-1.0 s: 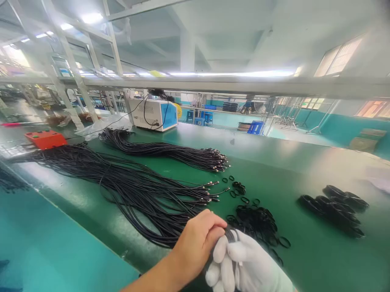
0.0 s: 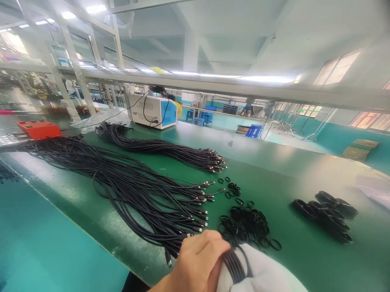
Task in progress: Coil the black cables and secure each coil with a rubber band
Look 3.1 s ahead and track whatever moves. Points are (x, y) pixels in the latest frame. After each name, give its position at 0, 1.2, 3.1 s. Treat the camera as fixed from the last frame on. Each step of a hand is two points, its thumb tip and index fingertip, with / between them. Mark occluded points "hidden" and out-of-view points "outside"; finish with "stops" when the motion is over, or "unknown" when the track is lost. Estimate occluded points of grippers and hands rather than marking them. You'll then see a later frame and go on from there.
black cable: (235, 264) (226, 269) (218, 263)
left hand: (217, 254)/(231, 250) (216, 248)/(235, 252) (143, 242)/(151, 209)

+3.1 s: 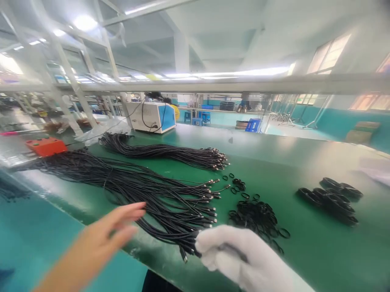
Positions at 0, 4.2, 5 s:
black cable: (230, 251) (218, 242) (223, 241)
right hand: (220, 254)/(209, 244) (215, 232)/(202, 220) (223, 228)/(210, 217)

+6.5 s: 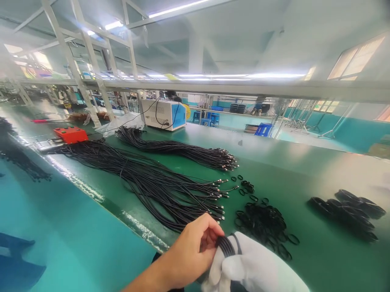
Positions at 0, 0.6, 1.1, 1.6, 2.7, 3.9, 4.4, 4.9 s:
black cable: (229, 247) (238, 262) (252, 265) (247, 248) (239, 236) (279, 206) (280, 210) (269, 206)
left hand: (217, 248)/(222, 239) (229, 252)/(246, 240) (245, 250)/(262, 251) (238, 228)/(252, 240) (231, 227)/(232, 218) (244, 202)/(243, 206) unknown
right hand: (226, 258)/(210, 263) outside/(217, 284) unknown

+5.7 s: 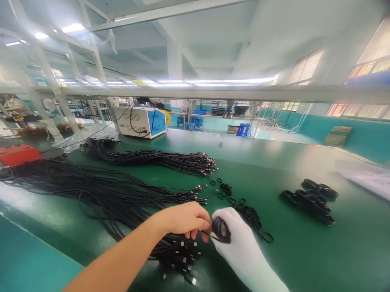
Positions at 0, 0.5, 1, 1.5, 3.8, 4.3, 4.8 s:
black cable: (221, 230) (243, 233) (234, 244) (215, 223) hidden hidden hidden
black cable: hidden hidden hidden hidden (114, 233) (145, 221) (192, 270)
left hand: (209, 235)/(211, 242) (221, 226)/(218, 220) (225, 228)/(235, 216) (216, 223)/(213, 226) (108, 233)/(113, 235) (131, 224)/(134, 219) (197, 252)/(195, 252)
right hand: (215, 243)/(212, 226) (242, 254)/(228, 227) (237, 235)/(211, 232) (212, 240)/(209, 212) unknown

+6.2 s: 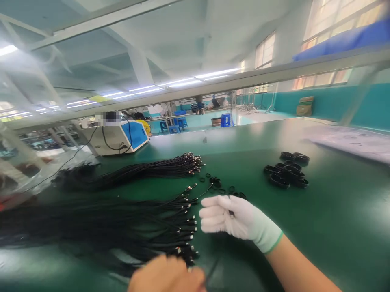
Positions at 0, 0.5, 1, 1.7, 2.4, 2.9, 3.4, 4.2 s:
black cable: (230, 211) (211, 241) (217, 220) (215, 230) (202, 259) (216, 226) (196, 274) (214, 219)
right hand: (221, 197)/(210, 206) (204, 236)/(186, 240) (211, 210)/(200, 210) (214, 222)/(193, 218) (201, 264)/(190, 261) (213, 211)/(206, 210) (190, 281)/(180, 285) (211, 201)/(202, 196)

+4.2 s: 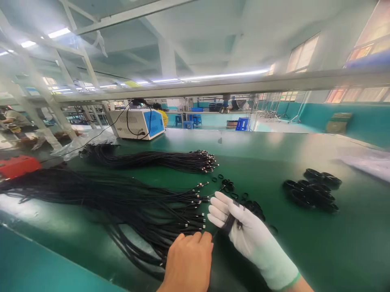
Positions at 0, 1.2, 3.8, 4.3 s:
black cable: (230, 221) (217, 268) (208, 269) (211, 241)
left hand: (204, 243)/(209, 248) (211, 242)/(209, 240) (197, 252)/(216, 252) (202, 232)/(210, 220)
right hand: (232, 201)/(220, 195) (216, 253)/(199, 263) (208, 267)/(199, 239) (201, 259)/(192, 236)

